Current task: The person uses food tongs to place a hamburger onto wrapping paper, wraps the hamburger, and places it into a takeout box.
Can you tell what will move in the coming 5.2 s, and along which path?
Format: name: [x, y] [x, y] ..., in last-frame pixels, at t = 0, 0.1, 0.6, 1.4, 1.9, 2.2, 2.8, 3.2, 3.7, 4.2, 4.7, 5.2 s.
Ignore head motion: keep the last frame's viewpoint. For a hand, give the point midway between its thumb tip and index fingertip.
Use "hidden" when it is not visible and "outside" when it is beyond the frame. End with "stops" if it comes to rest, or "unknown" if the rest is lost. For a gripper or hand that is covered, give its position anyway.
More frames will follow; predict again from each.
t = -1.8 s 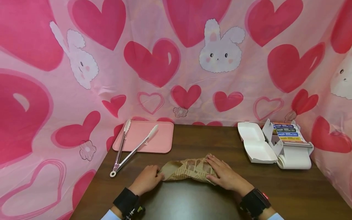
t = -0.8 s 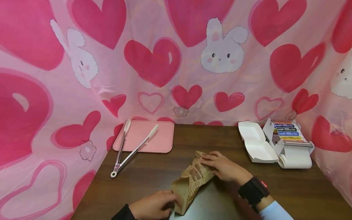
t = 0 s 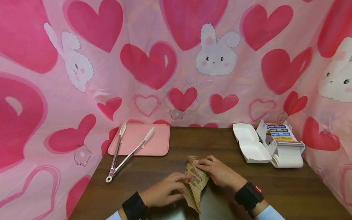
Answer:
hamburger wrapped in brown paper: [196, 180] [198, 180] [197, 171] [198, 173] [199, 174] [200, 175] [201, 179] [202, 180] stops
left hand: [182, 199] [187, 191] [192, 166] [191, 166] [192, 169] [193, 169] [198, 178] [198, 184] [199, 185] [199, 185] [199, 188] [201, 189]
right hand: [198, 170] [199, 170] [201, 175] [202, 179] [204, 179] [208, 179] [208, 180] [208, 181] [206, 182] [205, 185] stops

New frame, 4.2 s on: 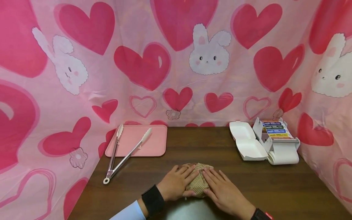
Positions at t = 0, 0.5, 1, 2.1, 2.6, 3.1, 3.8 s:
right hand: [201, 184] [201, 185] [201, 184] [277, 154] [296, 153] [298, 154] [300, 157]

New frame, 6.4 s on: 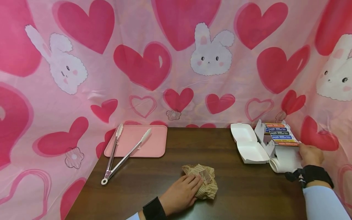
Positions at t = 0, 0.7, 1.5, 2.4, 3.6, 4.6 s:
orange label sticker: hidden [285, 136] [204, 159] [199, 166] stops

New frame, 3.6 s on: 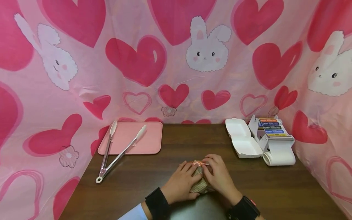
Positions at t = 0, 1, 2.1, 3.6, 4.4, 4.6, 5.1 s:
hamburger wrapped in brown paper: [200, 177] [199, 178] [193, 179] [171, 183] [159, 186] [157, 187] [155, 188]
white clamshell takeout box: [243, 138] [243, 138] [243, 139] [211, 161] [197, 168] [194, 168] [191, 166]
orange label sticker: [200, 164] [197, 164] [193, 165] [172, 169] [162, 171] [159, 171] [157, 172]
left hand: [199, 188] [198, 186] [191, 187] [167, 192] [156, 196] [154, 197] [151, 197]
right hand: [202, 166] [200, 171] [242, 158] [206, 187] [188, 198] [186, 199] [168, 191]

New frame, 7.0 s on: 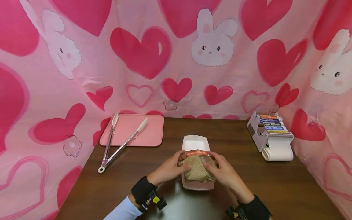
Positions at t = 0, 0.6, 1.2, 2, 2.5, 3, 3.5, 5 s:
hamburger wrapped in brown paper: [198, 166] [197, 175] stops
white clamshell takeout box: [196, 153] [196, 153] [196, 153] [196, 153] [197, 158] [196, 158] stops
orange label sticker: [198, 153] [198, 161] stops
left hand: [186, 159] [186, 168] [184, 173] [181, 170] [182, 172] [181, 171] [183, 173] [177, 153]
right hand: [203, 160] [204, 169] [208, 174] [211, 175] [207, 176] [206, 176] [206, 176] [210, 154]

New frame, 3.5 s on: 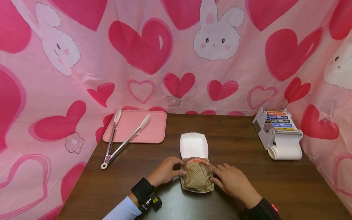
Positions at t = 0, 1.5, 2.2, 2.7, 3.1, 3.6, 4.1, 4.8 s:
white clamshell takeout box: [195, 158] [195, 158] [197, 157] [198, 161] [198, 170] [197, 171] [198, 167] [197, 164]
left hand: [184, 171] [178, 151] [183, 135] [186, 141] [187, 172] [187, 177] [186, 170] [186, 162]
right hand: [208, 175] [213, 152] [207, 136] [209, 143] [207, 174] [205, 179] [205, 173] [206, 164]

